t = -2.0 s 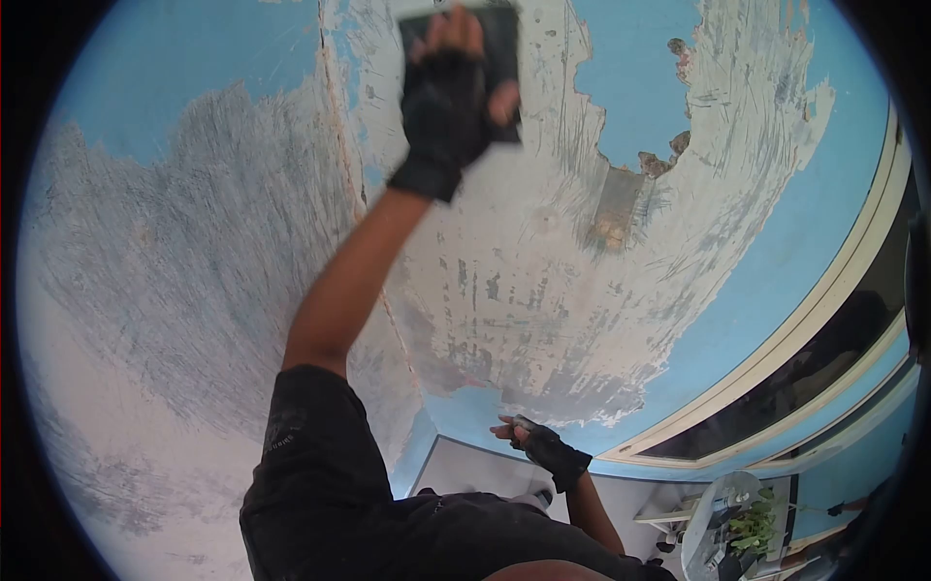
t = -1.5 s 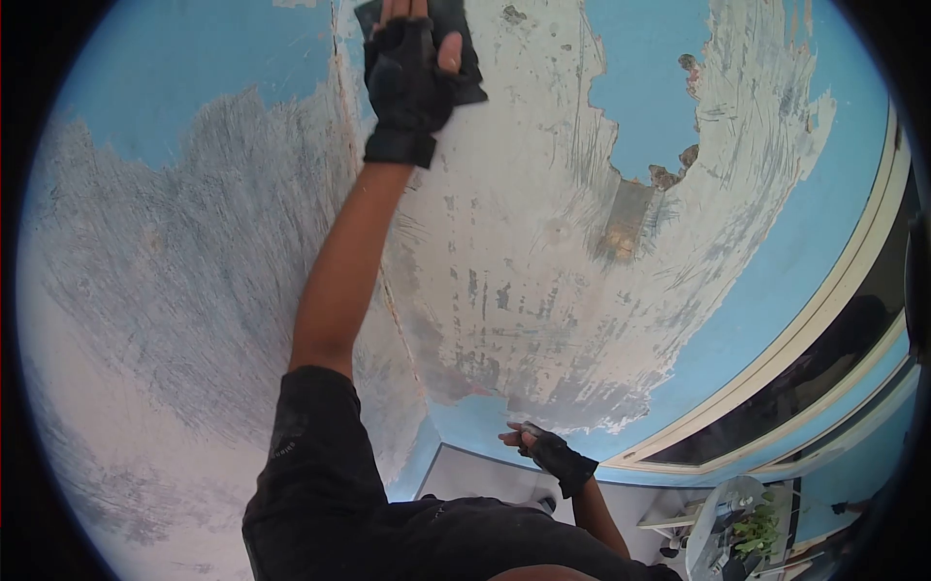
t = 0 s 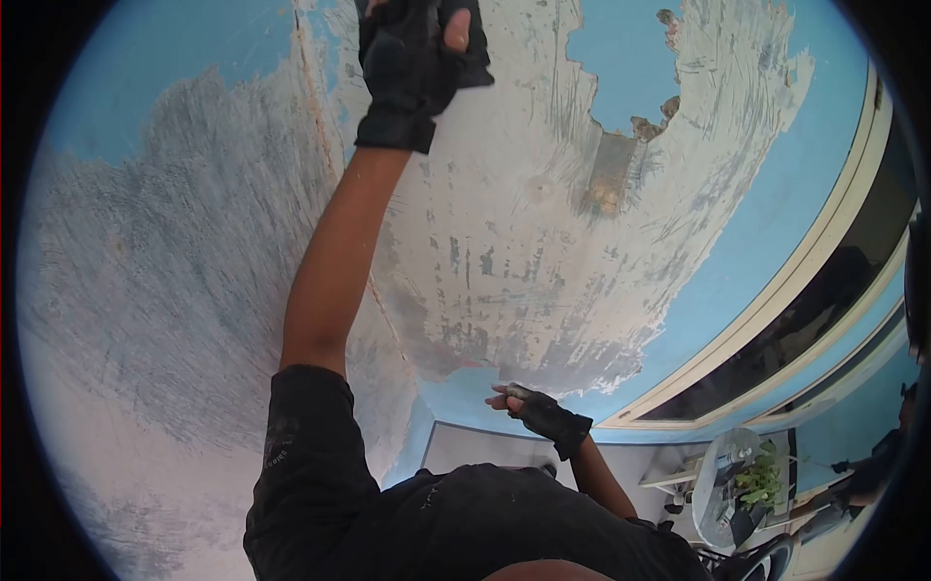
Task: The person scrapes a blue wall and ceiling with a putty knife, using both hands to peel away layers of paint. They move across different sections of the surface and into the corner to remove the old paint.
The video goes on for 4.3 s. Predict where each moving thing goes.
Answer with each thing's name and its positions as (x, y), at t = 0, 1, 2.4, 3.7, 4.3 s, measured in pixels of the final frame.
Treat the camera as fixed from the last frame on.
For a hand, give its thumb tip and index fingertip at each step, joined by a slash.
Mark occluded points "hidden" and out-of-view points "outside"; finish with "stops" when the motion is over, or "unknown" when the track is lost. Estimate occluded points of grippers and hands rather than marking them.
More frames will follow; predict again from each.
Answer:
dark sandpaper sheet: (429, 36) (441, 164) (406, 39) (522, 160) (372, 49)
left hand: (470, 17)/outside (459, 168)/(436, 116) (446, 19)/outside (551, 178)/(546, 121) (391, 13)/outside
right hand: (507, 399)/(494, 390) (526, 404)/(512, 394) (506, 405)/(490, 399) (506, 422)/(497, 414) (501, 422)/(491, 411)

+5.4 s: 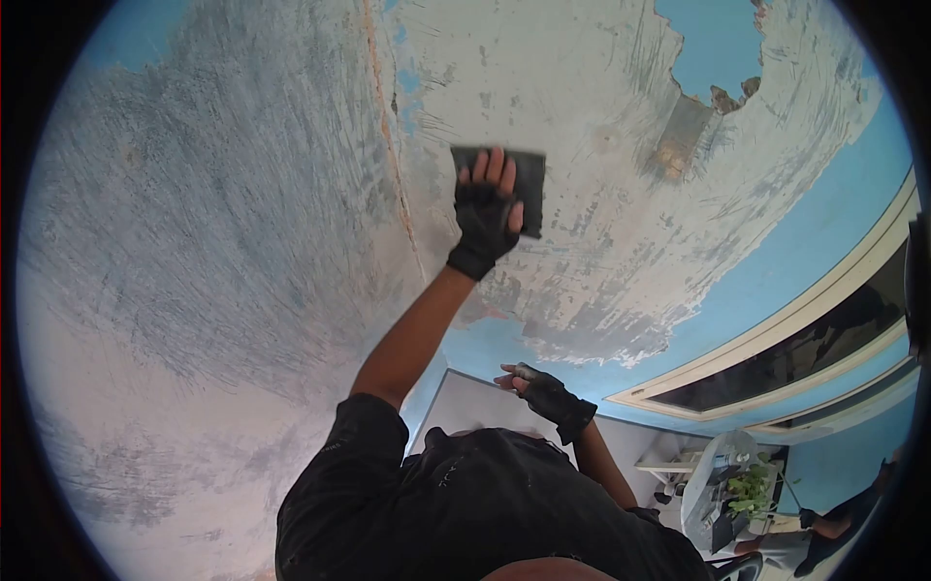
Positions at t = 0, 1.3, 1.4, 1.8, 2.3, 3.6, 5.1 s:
dark sandpaper sheet: (500, 190) (534, 32) outside (567, 113) (584, 132) (697, 255) (739, 246)
left hand: (518, 204)/(507, 160) (560, 14)/outside outside (584, 137)/(592, 81) (593, 158)/(609, 111) (703, 279)/(712, 241) (747, 266)/(750, 223)
right hand: (512, 381)/(502, 368) (509, 388)/(500, 382) (513, 386)/(505, 377) (507, 381)/(500, 369) (493, 376)/(485, 369) (642, 392)/(632, 374) (665, 400)/(653, 393)

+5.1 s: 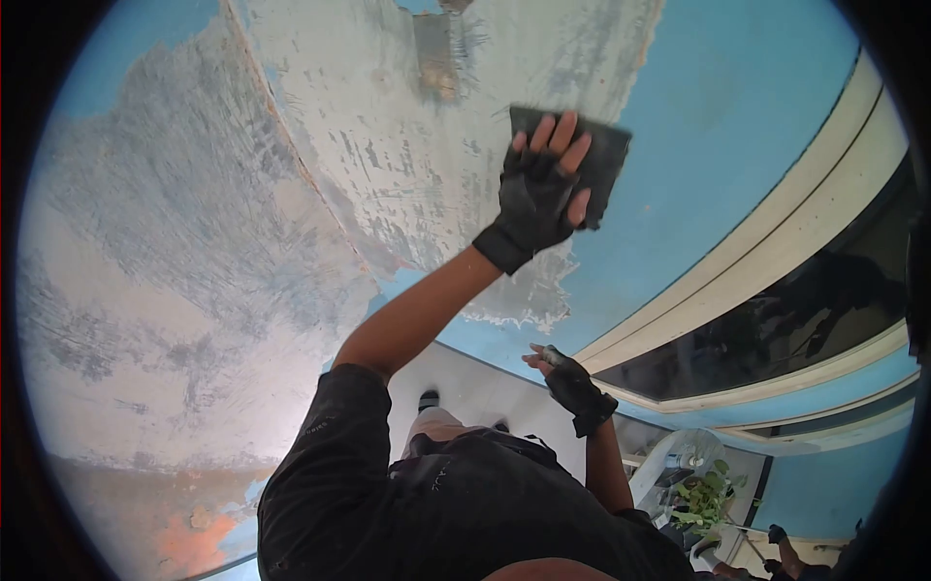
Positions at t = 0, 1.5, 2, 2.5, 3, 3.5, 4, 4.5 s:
dark sandpaper sheet: (569, 164) (444, 139) (467, 148) (500, 171) (493, 197) (515, 252) (539, 232) (554, 218)
left hand: (588, 191)/(584, 135) (414, 185)/(442, 121) (397, 177)/(427, 121) (386, 220)/(425, 197) (359, 215)/(400, 214) (374, 221)/(415, 225) (387, 226)/(425, 230) (376, 261)/(422, 274)
right hand: (537, 364)/(530, 355) (405, 225)/(443, 160) (435, 189)/(447, 151) (461, 187)/(490, 155) (458, 189)/(513, 188) (488, 241)/(543, 253) (509, 217)/(563, 228) (503, 205)/(565, 202)

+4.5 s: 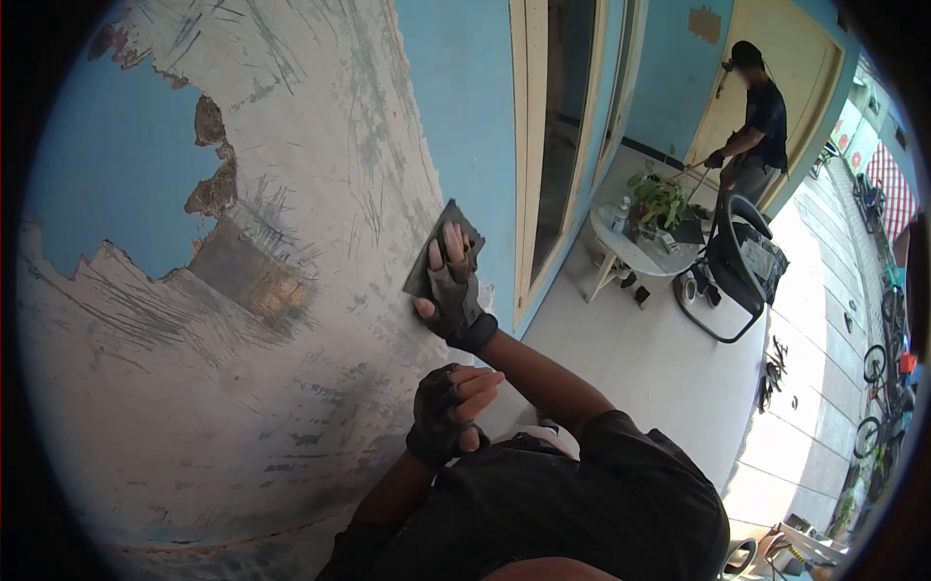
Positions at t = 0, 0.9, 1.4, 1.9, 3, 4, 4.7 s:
dark sandpaper sheet: (444, 254) (461, 291) (459, 302) (448, 277) (451, 236) (221, 434) (274, 391)
left hand: (481, 441)/(497, 393) (468, 437)/(487, 392) (469, 439)/(484, 387) (473, 435)/(481, 386) (547, 486)/(511, 455) outside/(484, 553) outside
right hand: (412, 303)/(430, 239) (436, 330)/(453, 278) (433, 334)/(453, 285) (417, 323)/(438, 262) (420, 288)/(425, 211) (269, 493)/(205, 498) (306, 442)/(248, 445)

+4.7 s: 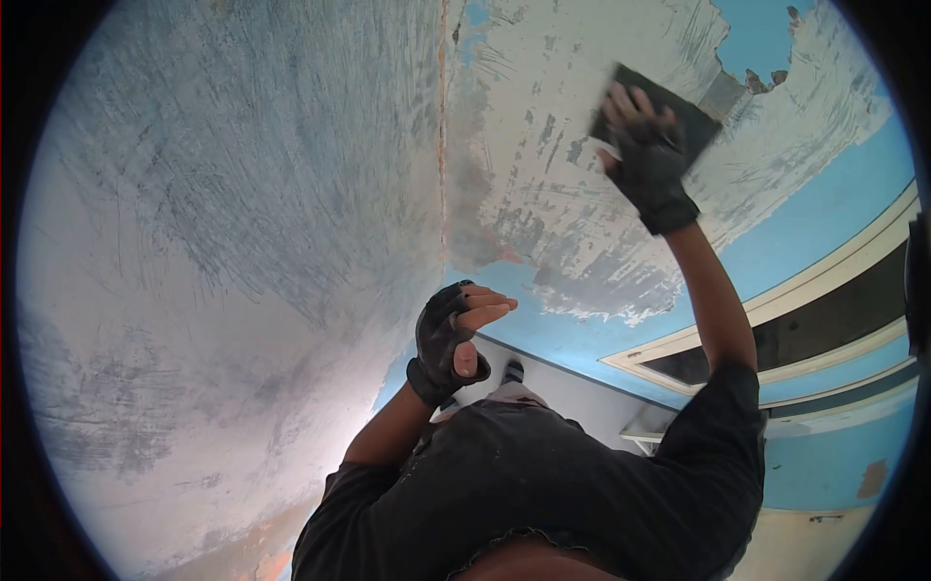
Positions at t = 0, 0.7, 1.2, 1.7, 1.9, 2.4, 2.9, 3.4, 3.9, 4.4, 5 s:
dark sandpaper sheet: (655, 122) (697, 188) (583, 38) (706, 200) (628, 157) (558, 140) (667, 201) (508, 134) (686, 233) (495, 144) (656, 237)
left hand: (476, 346)/(505, 308) (466, 341)/(487, 307) (581, 334)/(596, 301) (512, 315)/(535, 292) (509, 321)/(531, 293) (529, 323)/(548, 292) (483, 302)/(506, 279) (496, 309)/(513, 278) (481, 305)/(502, 286) (473, 310)/(494, 283) (472, 306)/(494, 286)
right hand: (603, 147)/(607, 101) (650, 194)/(672, 160) (520, 63)/(535, 0) (660, 211)/(672, 178) (583, 183)/(585, 138) (523, 167)/(516, 126) (622, 209)/(643, 178) (477, 164)/(468, 123) (647, 244)/(657, 218) (464, 171)/(457, 130) (619, 252)/(631, 224)

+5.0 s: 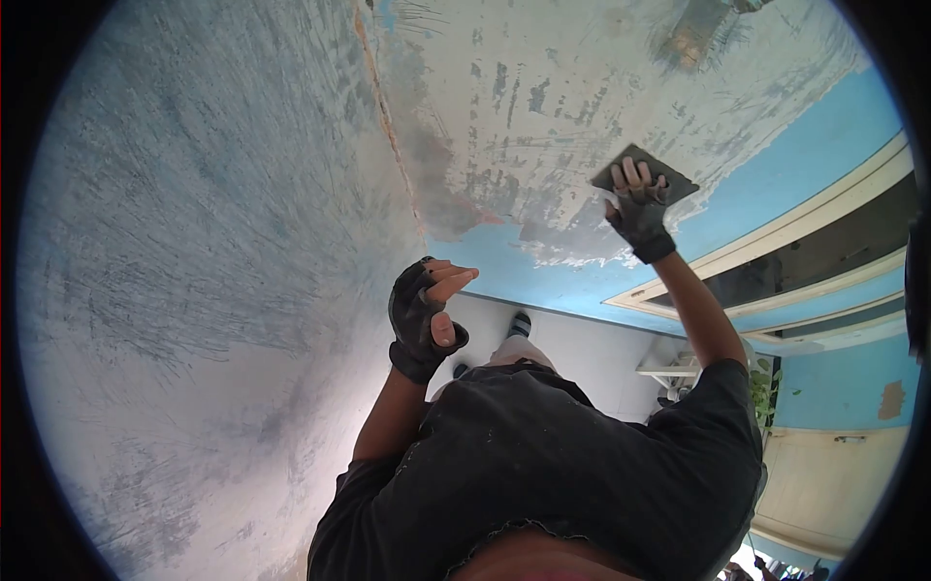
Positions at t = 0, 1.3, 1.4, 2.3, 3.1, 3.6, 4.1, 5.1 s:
dark sandpaper sheet: (644, 177) (470, 126) (471, 126) (586, 178) (656, 219) (661, 218) (695, 226) (648, 212)
left hand: (447, 309)/(470, 276) (499, 134)/(440, 114) (495, 128)/(436, 109) (602, 169)/(559, 161) (663, 205)/(630, 189) (670, 215)/(629, 196) (708, 230)/(676, 202) (662, 199)/(617, 200)
right hand: (606, 199)/(614, 167) (546, 235)/(530, 214) (564, 247)/(551, 226) (734, 267)/(701, 260) (728, 249)/(693, 242) (724, 265)/(693, 258) (717, 265)/(689, 262) (714, 275)/(693, 270)

